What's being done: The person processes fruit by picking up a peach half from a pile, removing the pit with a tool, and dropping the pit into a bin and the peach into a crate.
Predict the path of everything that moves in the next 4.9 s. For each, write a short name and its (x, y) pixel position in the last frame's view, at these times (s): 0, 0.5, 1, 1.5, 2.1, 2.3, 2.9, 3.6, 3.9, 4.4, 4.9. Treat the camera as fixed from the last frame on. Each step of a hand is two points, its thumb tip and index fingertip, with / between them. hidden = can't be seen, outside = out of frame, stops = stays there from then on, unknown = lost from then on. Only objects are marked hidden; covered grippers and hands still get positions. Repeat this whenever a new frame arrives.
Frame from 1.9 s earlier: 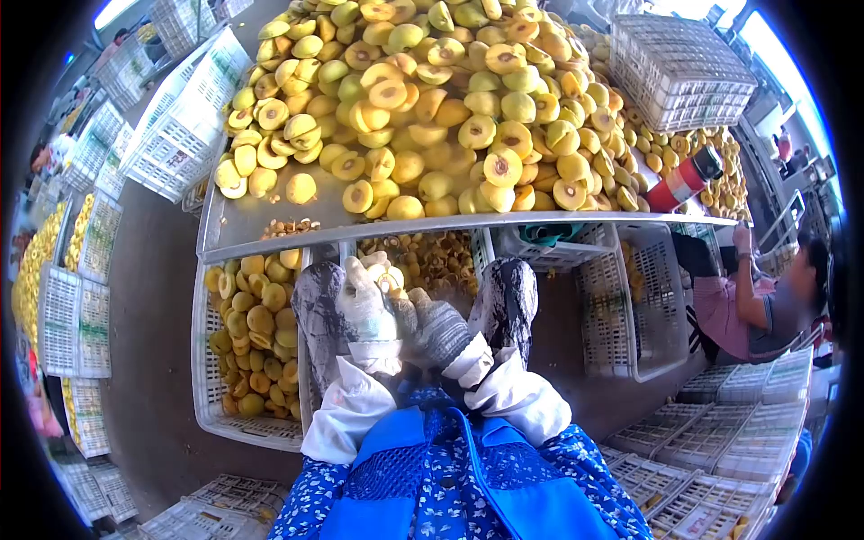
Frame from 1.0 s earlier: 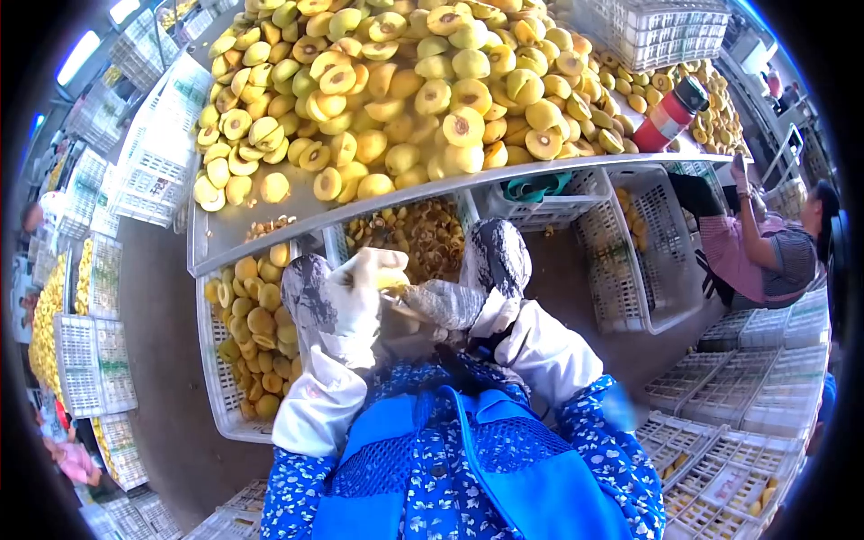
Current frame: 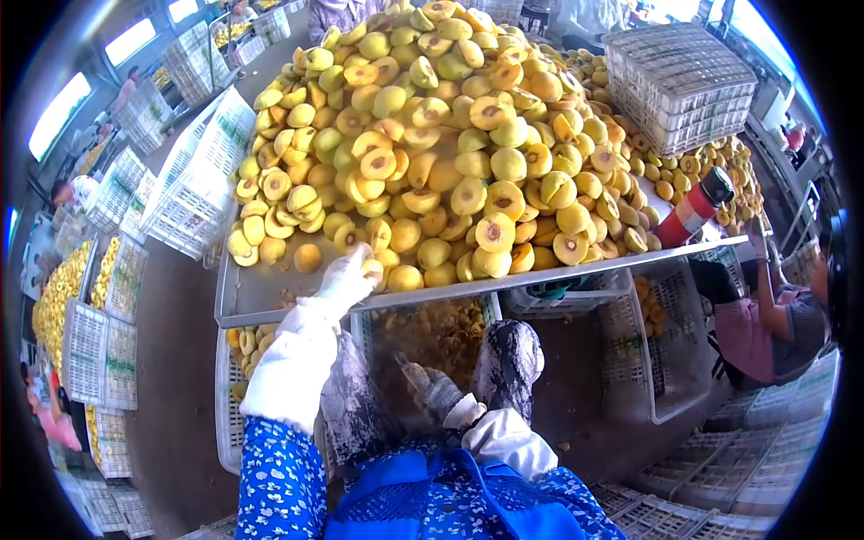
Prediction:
pitting knife: (402, 362) (396, 342) (401, 361) (408, 375) (403, 374) (397, 360) (405, 364) (382, 359) (397, 366) (402, 376) (407, 386)
yellow peach half: (370, 270) (376, 333) (391, 348) (415, 364) hidden hidden hidden hidden hidden hidden hidden
yellow peach half: (350, 238) (350, 238) (350, 238) (350, 238) (350, 238) (350, 238) (336, 276) (373, 345) (372, 354) (397, 355) (396, 363)
left hand: (376, 272)/(371, 248) (368, 318)/(369, 306) (360, 324)/(385, 324) (388, 330)/(418, 348) (279, 321)/(267, 313) (342, 240)/(328, 212) (345, 276)/(333, 257) (350, 330)/(364, 323) (349, 340)/(358, 332) (390, 337)/(398, 342) (381, 342)/(397, 350)
right hand: (410, 371)/(401, 374) (402, 366)/(396, 349) (402, 378)/(397, 360) (423, 373)/(419, 399) (410, 372)/(406, 397) (408, 365)/(400, 381) (409, 364)/(399, 365) (394, 382)/(387, 361) (394, 379)/(396, 359) (406, 377)/(404, 370) (418, 377)/(399, 399)

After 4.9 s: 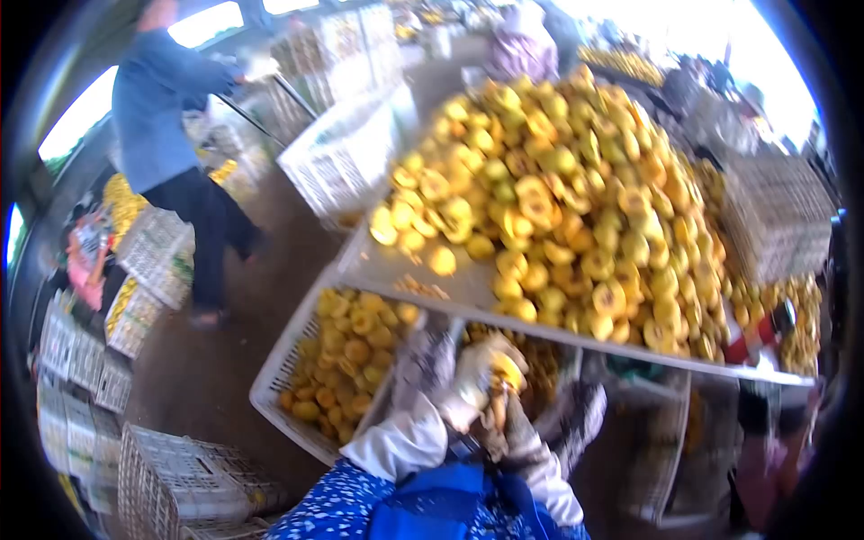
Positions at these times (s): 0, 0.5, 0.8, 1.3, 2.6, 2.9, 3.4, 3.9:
pitting knife: (499, 396) (488, 383) (495, 373) (490, 348) (501, 381) (504, 391) (490, 405) (503, 398)
yellow peach half: (441, 261) (441, 261) (446, 257) (469, 320) (513, 370) (510, 379) (498, 380) hidden
left hand: (502, 348)/(510, 361) (412, 269)/(395, 244) (454, 266)/(446, 237) (458, 291)/(481, 300) (522, 344)/(526, 363) (517, 353)/(526, 374) (499, 345)/(515, 365) (388, 318)/(383, 307)
right hand: (512, 391)/(488, 404) (492, 378)/(477, 391) (497, 383)/(486, 395) (499, 363)/(495, 361) (510, 380)/(493, 406) (518, 393)/(503, 413) (502, 409)/(488, 417) (505, 402)/(509, 409)

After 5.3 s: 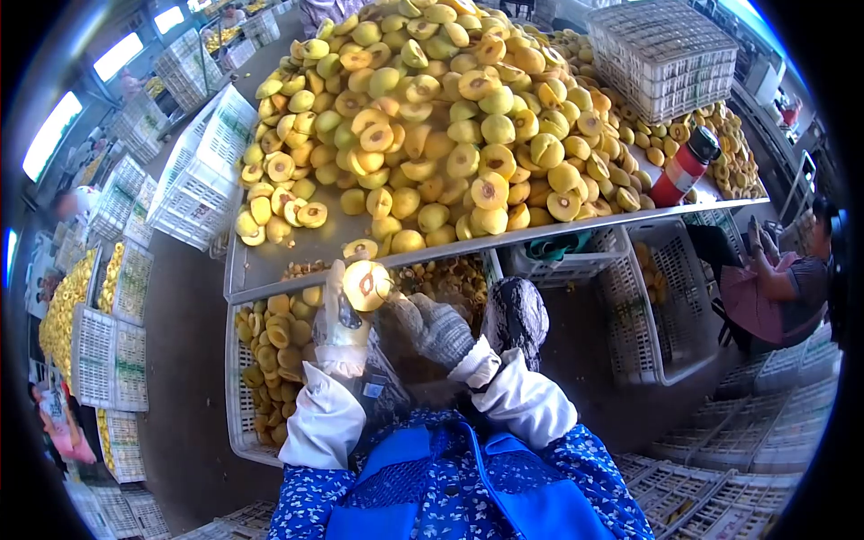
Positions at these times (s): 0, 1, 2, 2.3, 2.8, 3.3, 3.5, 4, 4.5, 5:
pitting knife: (389, 297) (403, 311) (420, 318) (412, 322) (416, 329) (420, 339) (416, 350) (401, 310) (417, 313) (396, 298)
yellow peach half: (366, 283) (397, 294) (421, 308) (425, 308) (429, 315) (427, 327) (416, 333) hidden hidden hidden
yellow peach half: (360, 250) (360, 250) (360, 250) (360, 250) (360, 250) (360, 250) (360, 250) (360, 250) (370, 238) (379, 284)
left hand: (337, 268)/(364, 260) (379, 281)/(393, 278) (408, 291)/(426, 285) (420, 298)/(430, 292) (420, 307)/(436, 303) (419, 313)/(434, 312) (399, 311)/(419, 309) (270, 307)/(261, 301) (376, 241)/(359, 229) (349, 261)/(383, 258)
right hand: (407, 315)/(401, 304) (406, 334)/(400, 318) (440, 305)/(422, 308) (421, 326)/(413, 334) (446, 336)/(422, 351) (426, 347)/(415, 357) (420, 362)/(411, 356) (404, 324)/(395, 336) (417, 320)/(409, 320) (415, 319)/(413, 308)

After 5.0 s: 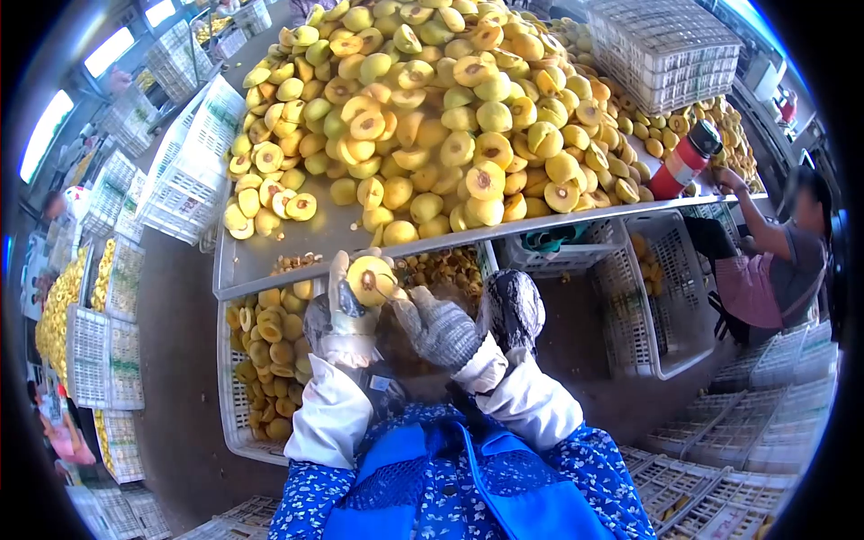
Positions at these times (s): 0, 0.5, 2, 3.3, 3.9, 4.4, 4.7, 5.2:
pitting knife: (387, 293) (392, 311) (402, 331) (395, 338) (360, 318) (380, 313) (385, 305) (399, 304)
yellow peach half: (370, 279) (380, 297) (402, 315) (393, 319) (340, 311) (274, 347) hidden hidden
left hand: (338, 256)/(374, 252) (341, 278)/(383, 278) (372, 282)/(398, 296) (359, 291)/(393, 297) (297, 295)/(340, 294) (247, 332)/(260, 329) (284, 213)/(263, 183) (323, 216)/(316, 201)
right hand: (408, 316)/(405, 303) (404, 326)/(404, 313) (409, 357)/(403, 334) (404, 371)/(399, 351) (362, 344)/(363, 312) (383, 320)/(388, 299) (392, 314)/(393, 310) (404, 316)/(404, 311)

